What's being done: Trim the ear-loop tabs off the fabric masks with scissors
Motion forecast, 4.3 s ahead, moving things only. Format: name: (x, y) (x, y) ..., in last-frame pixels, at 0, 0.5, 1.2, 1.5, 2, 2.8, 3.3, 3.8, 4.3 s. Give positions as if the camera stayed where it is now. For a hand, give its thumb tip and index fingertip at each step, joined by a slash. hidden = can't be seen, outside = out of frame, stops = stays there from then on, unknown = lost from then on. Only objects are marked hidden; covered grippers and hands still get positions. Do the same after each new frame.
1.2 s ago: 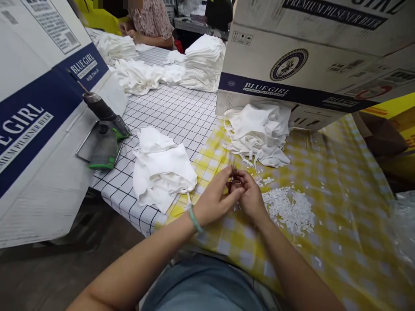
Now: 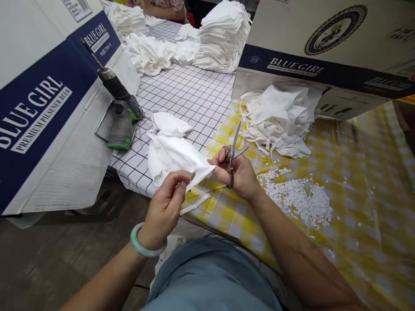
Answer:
metal scissors: (231, 155) (250, 138) (261, 206) (260, 212) (259, 211) (283, 216) (313, 220) (285, 211) (408, 219)
white fabric mask: (188, 161) (212, 171) (205, 174) (212, 176) (213, 177) (223, 182) (233, 194) (225, 187) (284, 208)
left hand: (188, 181)/(190, 180) (216, 196)/(217, 213) (246, 190)/(250, 205) (252, 196)/(255, 211) (254, 199)/(258, 212) (276, 202)/(273, 216) (210, 182)/(215, 177) (196, 162)/(194, 163) (206, 180)/(224, 169)
right hand: (211, 171)/(222, 162) (227, 157)/(234, 147) (247, 215)/(260, 213) (245, 224)/(265, 227) (244, 222)/(266, 227) (269, 217)/(280, 233) (278, 208)/(291, 214) (265, 207)/(276, 209) (323, 204)/(345, 207)

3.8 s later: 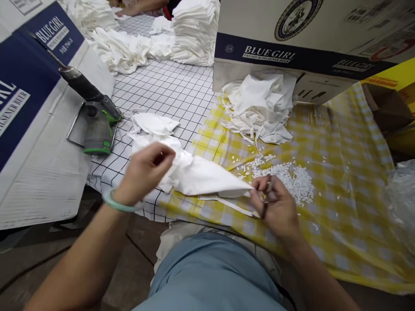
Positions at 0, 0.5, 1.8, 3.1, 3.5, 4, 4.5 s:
metal scissors: (267, 194) (360, 181) (234, 177) (238, 180) (232, 200) (248, 203) (248, 203)
white fabric mask: (211, 179) (262, 190) (215, 198) (214, 175) (223, 194) (222, 181) (222, 180)
left hand: (177, 157)/(175, 159) (193, 175)/(210, 162) (190, 177)/(196, 169) (212, 182)/(221, 195) (229, 180)/(234, 199) (241, 192)/(245, 207) (241, 193)/(244, 210)
right hand: (249, 192)/(259, 192) (294, 180)/(314, 180) (221, 183)/(225, 175) (232, 175)/(232, 176) (215, 197)/(221, 194) (233, 216)/(253, 215) (233, 216)/(256, 217)

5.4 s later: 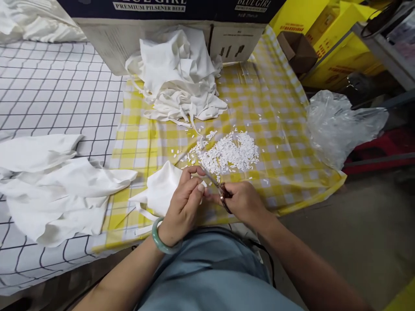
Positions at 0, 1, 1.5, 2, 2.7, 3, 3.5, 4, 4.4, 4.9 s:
metal scissors: (219, 187) outside (179, 38) (123, 164) (110, 139) (110, 170) (137, 190) (144, 199) (136, 191) (156, 181)
white fabric mask: (161, 188) outside (147, 44) (147, 44) hidden hidden hidden hidden hidden hidden
white fabric mask: (91, 180) (91, 180) (104, 179) (77, 177) (119, 209) (125, 211) (112, 197) (116, 193) (114, 193) (120, 191)
left hand: (202, 182)/(208, 198) outside (65, 165)/(80, 155) (98, 183)/(107, 172) (78, 172)/(95, 178) (107, 196)/(117, 171) outside/(93, 277) (95, 244)/(112, 233) (96, 264)/(124, 242) (117, 239)/(142, 231)
right hand: (209, 195)/(229, 201) outside (164, 61)/(177, 42) (119, 179)/(117, 170) (51, 180)/(100, 161) (64, 209)/(108, 186) (133, 204)/(126, 198) (135, 210)/(116, 201) (132, 199)/(122, 205) (148, 194)/(147, 189)

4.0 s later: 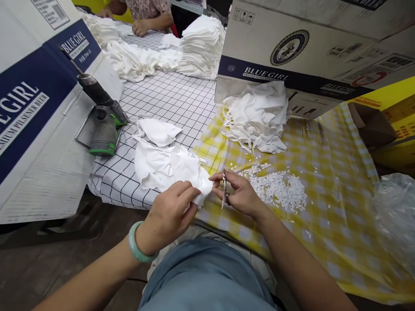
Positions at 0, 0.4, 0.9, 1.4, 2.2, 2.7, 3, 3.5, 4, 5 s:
metal scissors: (224, 187) (222, 180) (234, 180) (244, 207) (243, 204) (248, 205) (265, 212) (273, 209) (211, 216) (230, 227)
white fabric mask: (193, 175) (193, 174) (196, 175) (185, 172) (180, 176) (181, 177) (188, 181) (215, 204) (208, 194) (218, 203)
left hand: (194, 199)/(201, 198) (195, 210)/(202, 209) (214, 202)/(222, 207) (227, 185)/(231, 198) (238, 194)/(239, 206) (244, 194)/(245, 204) (264, 197)/(263, 209) (232, 186)/(234, 191) (193, 158)/(212, 158) (216, 189)/(221, 193)
right hand: (214, 192)/(210, 180) (214, 183)/(213, 184) (224, 186)/(227, 182) (225, 206)/(233, 202) (228, 215)/(248, 217) (235, 211)/(254, 219) (253, 213)/(270, 227) (259, 205)/(264, 207) (215, 209)/(213, 209) (228, 229)/(229, 225)

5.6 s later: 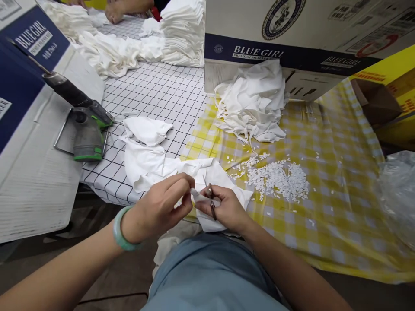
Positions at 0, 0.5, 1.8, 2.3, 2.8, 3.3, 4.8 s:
metal scissors: (211, 200) (227, 192) (230, 200) (232, 201) (244, 202) (234, 208) (246, 125)
white fabric mask: (213, 183) (200, 180) (209, 171) (209, 170) (213, 171) (211, 189) hidden
left hand: (186, 192)/(188, 200) (208, 192)/(220, 201) (217, 191)/(218, 206) (220, 193)/(224, 207) (236, 191)/(241, 203) (190, 174)/(196, 161) (250, 131)/(251, 128)
right hand: (194, 206)/(199, 200) (217, 187)/(213, 186) (216, 219)/(239, 215) (217, 218)/(241, 217) (230, 209)/(251, 220) (230, 216)/(235, 200) (241, 138)/(240, 140)

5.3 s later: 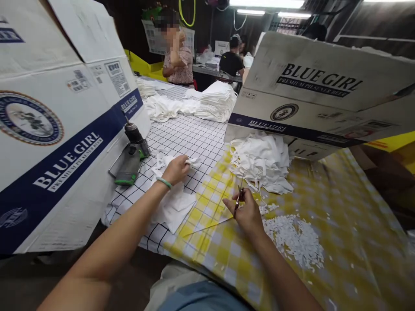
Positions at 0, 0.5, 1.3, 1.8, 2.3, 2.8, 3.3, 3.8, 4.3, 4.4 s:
metal scissors: (239, 196) (249, 211) (244, 216) (248, 208) (252, 212) (252, 211) (252, 249) (248, 245) stops
white fabric mask: (175, 164) (224, 208) (220, 245) (229, 215) (229, 220) (230, 223) (236, 235) (242, 233) (244, 231) (244, 230)
left hand: (193, 162)/(192, 162) (204, 194)/(217, 186) (217, 202)/(219, 204) (226, 217)/(237, 232) (225, 235)/(237, 242) (237, 228)/(240, 235) (237, 220)/(242, 232) (242, 230)/(243, 247) (245, 234)/(248, 252) (246, 235)/(250, 252)
right hand: (223, 198)/(235, 196) (232, 209)/(240, 203) (233, 218)/(240, 210) (236, 210)/(244, 206) (243, 217)/(246, 212) (241, 217)/(246, 213) (230, 245)/(239, 234) (233, 260)/(254, 260) (235, 257)/(257, 260) (235, 256)/(258, 261)

